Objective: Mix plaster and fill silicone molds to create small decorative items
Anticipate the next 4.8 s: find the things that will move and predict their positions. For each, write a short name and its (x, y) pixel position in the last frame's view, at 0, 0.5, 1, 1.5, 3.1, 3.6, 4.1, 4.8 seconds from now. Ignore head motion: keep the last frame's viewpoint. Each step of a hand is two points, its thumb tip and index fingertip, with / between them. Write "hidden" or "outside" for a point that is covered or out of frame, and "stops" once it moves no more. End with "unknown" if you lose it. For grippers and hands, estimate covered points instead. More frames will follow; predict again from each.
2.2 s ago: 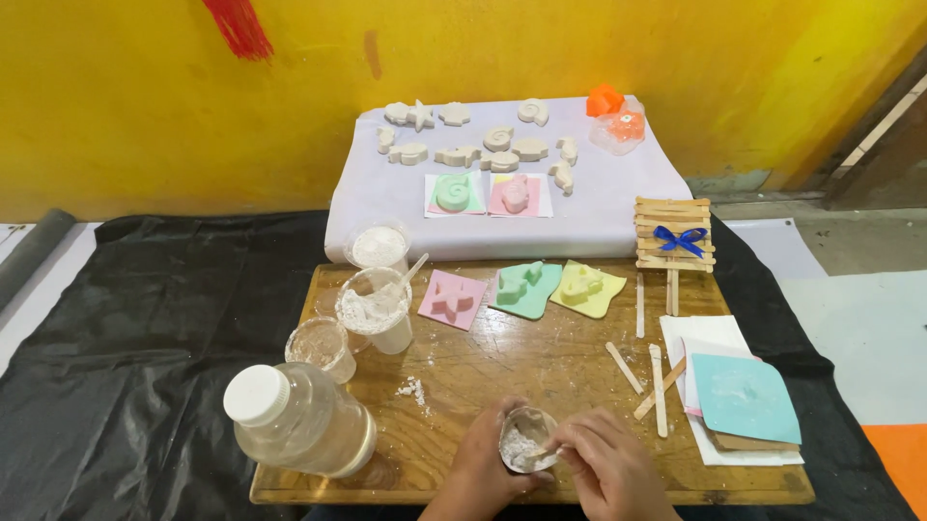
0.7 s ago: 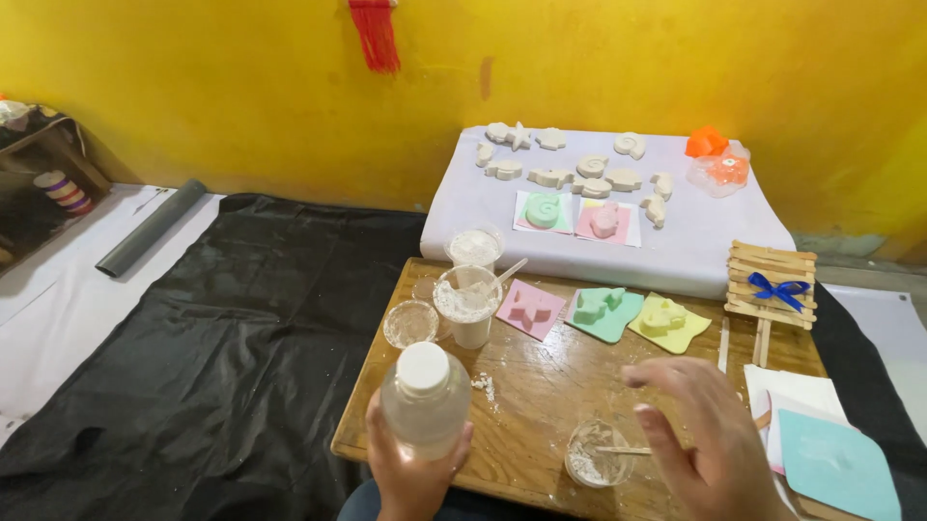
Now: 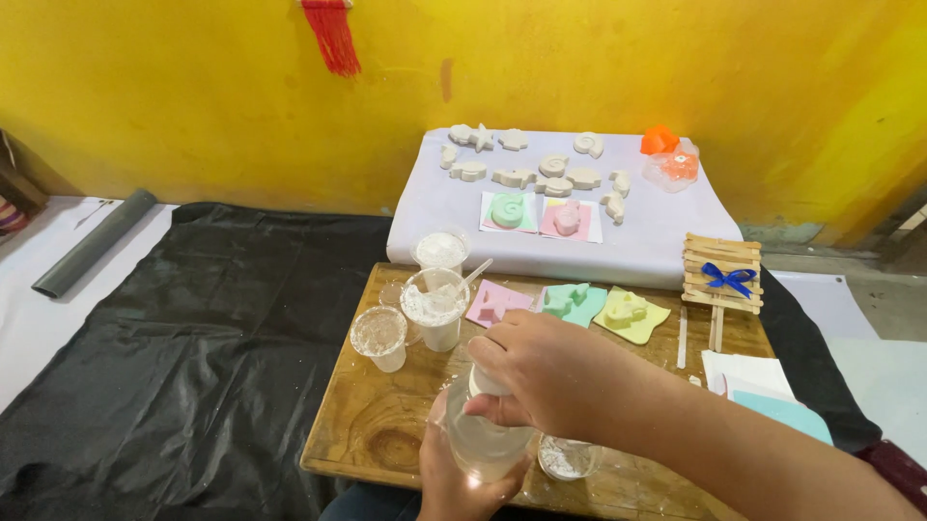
clear plastic water bottle: (487, 431) (485, 435) (482, 441) (480, 444) (493, 505) (489, 505) (484, 500) (480, 499)
white bottle cap: (485, 382) (484, 410) (484, 401) (605, 337) (638, 413) stops
left hand: (528, 458)/(478, 390) (521, 468)/(486, 396) (530, 452)/(499, 409) (515, 482)/(449, 394) (455, 466)/(499, 461) outside/(445, 464) outside/(444, 458) outside/(442, 454)
right hand: (465, 414)/(505, 379) (493, 425)/(494, 408) (491, 454)/(502, 402) (603, 364)/(574, 330) (628, 428)/(621, 395) stops

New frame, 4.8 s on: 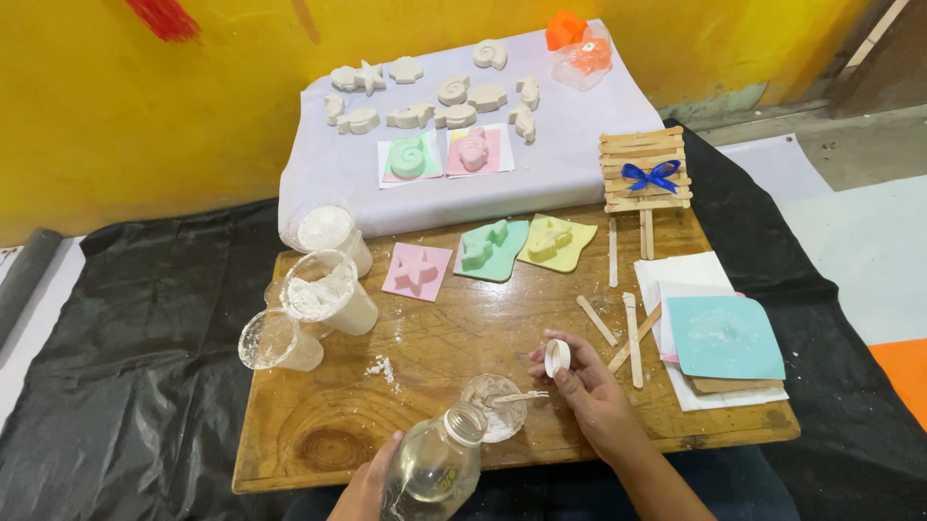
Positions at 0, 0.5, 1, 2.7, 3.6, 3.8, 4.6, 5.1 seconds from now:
clear plastic water bottle: (435, 466) (434, 463) (433, 462) (300, 436) (276, 411) (279, 413) (275, 413) (257, 422)
white bottle cap: (556, 357) (556, 356) (556, 356) (586, 312) (202, 395) (204, 385) hidden hidden
left hand: outside/(393, 431) outside/(396, 425) (425, 519)/(397, 424) (361, 468)/(270, 417) (339, 403)/(217, 399) (340, 403)/(220, 394) (344, 407)/(219, 399) (334, 404)/(228, 387)
right hand: (557, 371)/(546, 336) (555, 372)/(544, 337) (556, 370)/(544, 337) (580, 330)/(574, 287) (234, 371)/(167, 401) (188, 418)/(218, 374) (213, 387)/(220, 391) (227, 397)/(241, 413)

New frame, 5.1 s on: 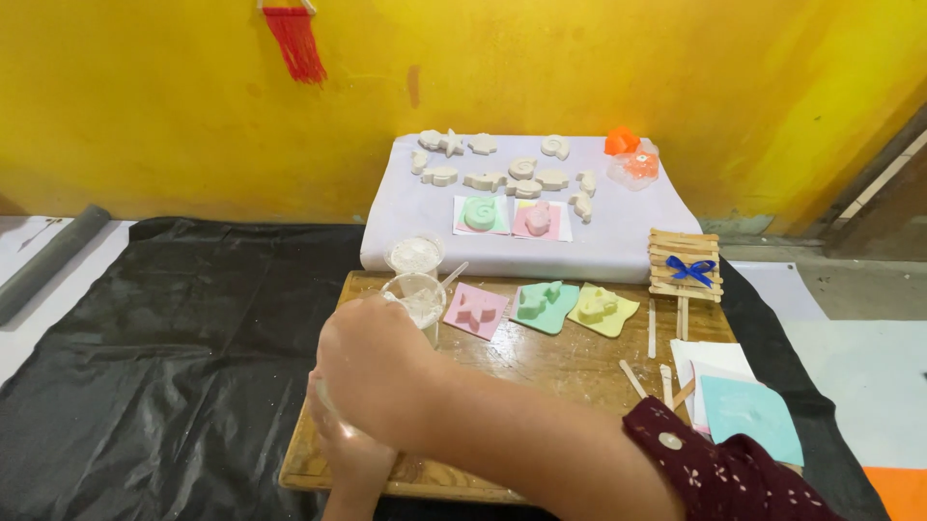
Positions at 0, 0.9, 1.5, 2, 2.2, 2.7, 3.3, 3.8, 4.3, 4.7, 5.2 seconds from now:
clear plastic water bottle: (339, 411) (364, 389) stops
wooden stirring stick: hidden (558, 439) (546, 435) (551, 451) (548, 446) (554, 452) (558, 452) (543, 431) (539, 432) (556, 452) (563, 451)
left hand: (403, 410)/(320, 373) (573, 473)/(549, 403) (568, 470)/(551, 417) (573, 472)/(549, 416) (571, 471)/(548, 419) (568, 473)/(549, 414) (571, 473)/(550, 422) (569, 471)/(545, 429) (568, 471)/(548, 421) stops
right hand: (361, 370)/(368, 387) (598, 453)/(583, 446) (572, 438)/(561, 429) (579, 450)/(567, 438) (576, 436)/(562, 430) (589, 439)/(579, 448) (599, 446)/(582, 450) (585, 431)/(568, 429) (580, 439)/(556, 426) (592, 453)/(572, 452) (613, 451)/(588, 448)

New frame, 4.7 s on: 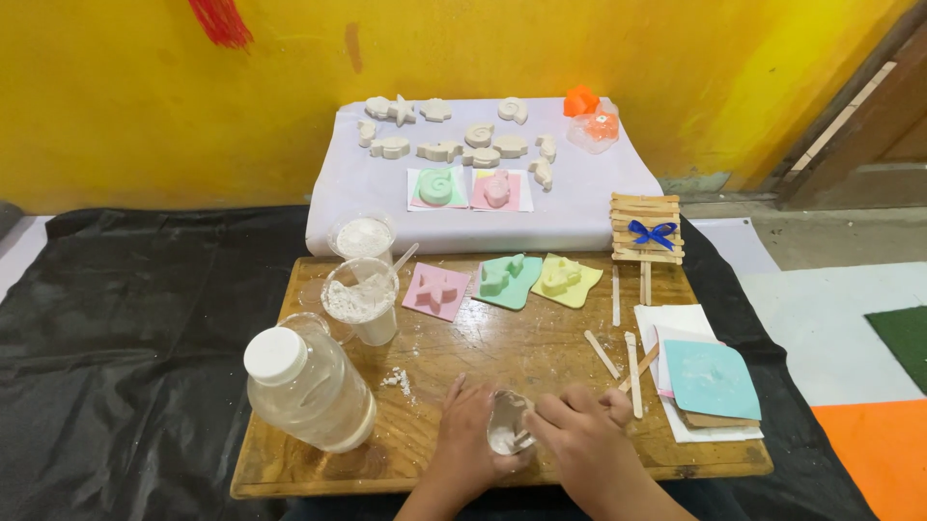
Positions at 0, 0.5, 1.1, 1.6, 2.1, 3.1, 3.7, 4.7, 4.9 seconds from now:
wooden stirring stick: (521, 434) (528, 432) (522, 434) (525, 420) (519, 405) (516, 403) (507, 410) (522, 421) (520, 407)
right hand: (557, 433)/(537, 435) (578, 429)/(553, 428) (560, 424)/(539, 432) (578, 421)/(549, 421) (565, 413)/(540, 407) (561, 409)/(535, 409) (549, 407)/(526, 406) (577, 412)/(545, 414) (562, 401)/(545, 417)

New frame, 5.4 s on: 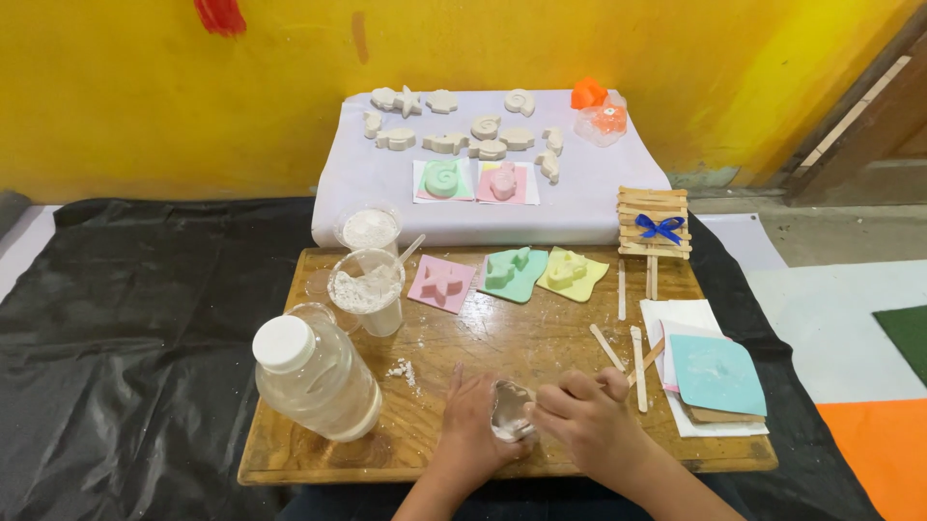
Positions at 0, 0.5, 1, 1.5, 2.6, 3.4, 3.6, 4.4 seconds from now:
wooden stirring stick: (521, 426) (523, 391) (521, 406) (529, 416) (531, 416) (524, 396) (526, 425) hidden
right hand: (547, 410)/(535, 415) (566, 387)/(552, 406) (557, 382)/(541, 403) (572, 388)/(556, 412) (563, 411)/(555, 421) (574, 401)/(553, 409) (567, 412)/(543, 422) (546, 400)/(530, 407)

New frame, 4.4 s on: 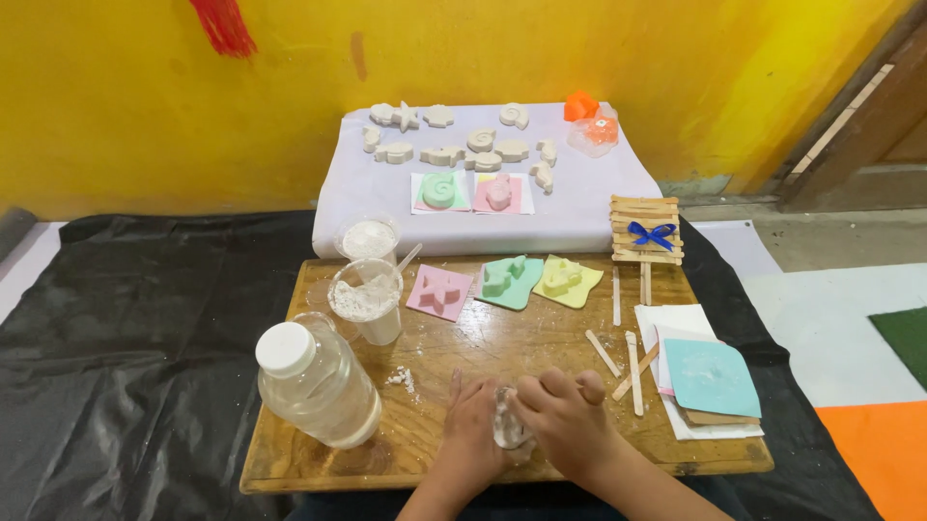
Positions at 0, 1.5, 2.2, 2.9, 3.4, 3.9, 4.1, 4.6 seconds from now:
wooden stirring stick: hidden hidden (518, 403) (517, 401) (516, 399) (519, 397) (518, 430) (511, 419)
right hand: (543, 403)/(527, 410) (532, 401)/(523, 411) (552, 401)/(536, 414) (535, 403)/(522, 411) (555, 393)/(543, 410) (564, 396)/(547, 411) (543, 414)/(526, 421) (545, 411)/(532, 418)

